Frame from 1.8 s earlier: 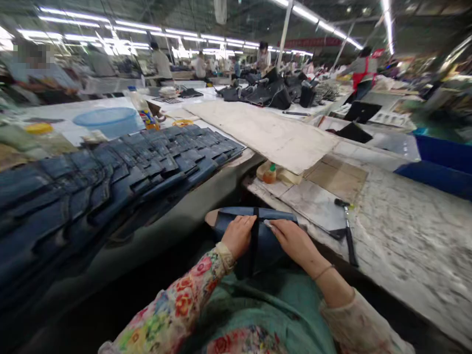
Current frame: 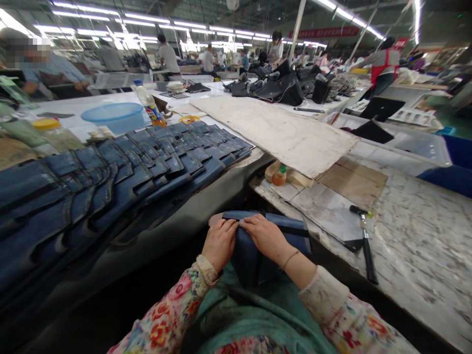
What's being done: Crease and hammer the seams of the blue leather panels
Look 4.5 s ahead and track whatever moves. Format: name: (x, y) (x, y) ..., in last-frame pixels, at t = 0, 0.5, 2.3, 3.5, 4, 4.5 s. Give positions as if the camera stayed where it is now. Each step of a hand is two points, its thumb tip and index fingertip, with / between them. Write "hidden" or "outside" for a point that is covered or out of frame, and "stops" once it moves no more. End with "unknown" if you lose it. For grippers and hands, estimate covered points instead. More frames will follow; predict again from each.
hammer with black handle: (367, 242) (367, 242) (335, 232) (249, 250) (246, 243) (243, 237)
small silver creasing tool: (242, 222) (223, 218) (364, 287) (287, 260) stops
left hand: (235, 234)/(240, 224) (224, 231)/(222, 220) (291, 278)/(292, 258) (238, 268)/(241, 261) unknown
right hand: (249, 230)/(239, 225) (228, 226)/(222, 223) (338, 293)/(339, 271) (297, 269)/(287, 249) stops

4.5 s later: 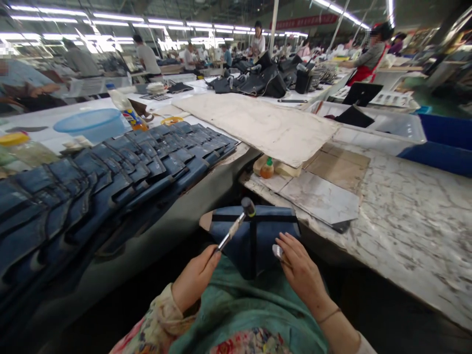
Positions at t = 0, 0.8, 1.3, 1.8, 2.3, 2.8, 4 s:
hammer with black handle: (231, 232) (239, 234) (248, 223) (230, 225) (239, 241) (263, 229) (331, 223)
small silver creasing tool: (277, 251) (276, 248) (276, 248) (277, 250) (278, 248) (284, 256) (306, 220)
left hand: (220, 252)/(224, 252) (229, 251)/(232, 253) (237, 242)/(240, 246) (219, 252)/(222, 252) (225, 260)/(227, 265) (257, 244)/(256, 256) (199, 228)/(199, 219)
right hand: (285, 257)/(276, 240) (283, 254)/(273, 238) (284, 254)/(274, 239) (285, 256)/(274, 239) (285, 253)/(275, 238) (283, 262)/(275, 249) (300, 222)/(295, 214)

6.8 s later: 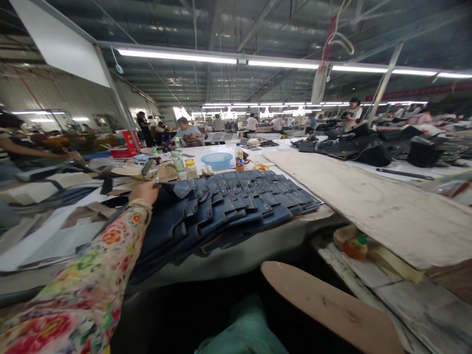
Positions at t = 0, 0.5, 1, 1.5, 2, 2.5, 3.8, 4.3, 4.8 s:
blue leather panel with black tape: (161, 224) (203, 124) outside (349, 228) (325, 267) (339, 317) (328, 324) (325, 322) (325, 319)
small silver creasing tool: hidden hidden hidden hidden (398, 253) (444, 308) outside outside outside
left hand: (161, 186)/(157, 189) (182, 93)/(170, 96) (353, 128)/(349, 128) (262, 207)/(259, 198) (263, 263)/(261, 253) (276, 277)/(275, 272) (351, 318)/(363, 308) (360, 329)/(375, 320) (385, 330)/(390, 335)

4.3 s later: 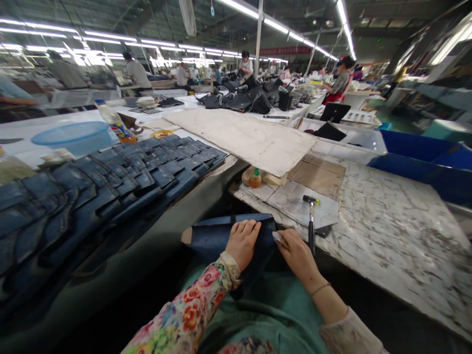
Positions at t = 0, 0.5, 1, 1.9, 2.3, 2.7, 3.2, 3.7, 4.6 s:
small silver creasing tool: (278, 237) (278, 241) (272, 235) (261, 224) (242, 225) (239, 228) (240, 228) (237, 229) (238, 225)
left hand: (253, 237)/(260, 225) (265, 228)/(268, 228) (275, 231)/(277, 225) (253, 234)/(259, 226) (234, 236)/(239, 226) (226, 245)/(232, 231) (227, 250)/(231, 234) (229, 242)/(231, 228) (224, 234)/(229, 225)
right hand: (279, 241)/(275, 235) (286, 246)/(274, 233) (294, 229)/(290, 217) (264, 232)/(257, 226) (247, 233)/(238, 227) (246, 235)/(238, 228) (242, 231)/(238, 228) (241, 232)/(235, 230) (241, 226)/(236, 226)

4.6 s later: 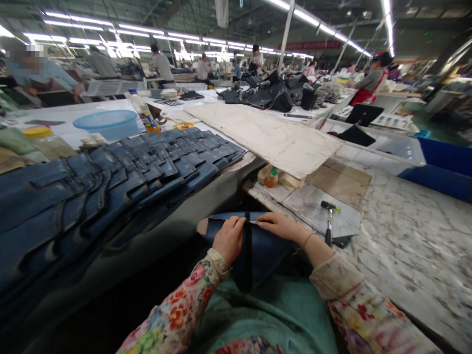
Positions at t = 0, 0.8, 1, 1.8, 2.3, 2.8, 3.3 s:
small silver creasing tool: (255, 222) (255, 223) (255, 224) (251, 221) (254, 225) (248, 231) (242, 223)
left hand: (241, 230)/(246, 221) (241, 231)/(249, 227) (240, 234)/(250, 227) (243, 234)/(250, 229) (241, 234)/(246, 231) (240, 236)/(247, 227) (235, 235)/(240, 224)
right hand: (258, 224)/(253, 223) (260, 226)/(253, 225) (258, 226)/(253, 225) (260, 229)/(251, 220) (258, 230)/(252, 226) (254, 237)/(246, 232) (248, 231)/(240, 225)

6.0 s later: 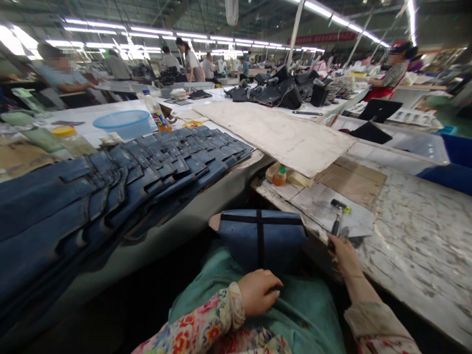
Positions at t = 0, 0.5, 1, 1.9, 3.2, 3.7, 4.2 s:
hammer with black handle: (336, 226) (285, 233) (245, 228) (236, 215) (268, 228) (273, 240) (276, 213)
small silver creasing tool: (325, 269) (298, 295) (280, 247) (279, 251) (319, 237) (299, 213) (290, 275)
left hand: (278, 296)/(285, 290) (298, 258)/(297, 249) (233, 246)/(234, 255) (225, 243)/(228, 248) (256, 247)/(254, 257) (259, 257)/(256, 269) (267, 235)/(272, 242)
right hand: (327, 233)/(330, 237) (285, 288)/(287, 262) (288, 251)/(276, 236) (289, 255)/(276, 238) (306, 236)/(302, 234) (292, 213)/(294, 224) (281, 273)/(278, 259)

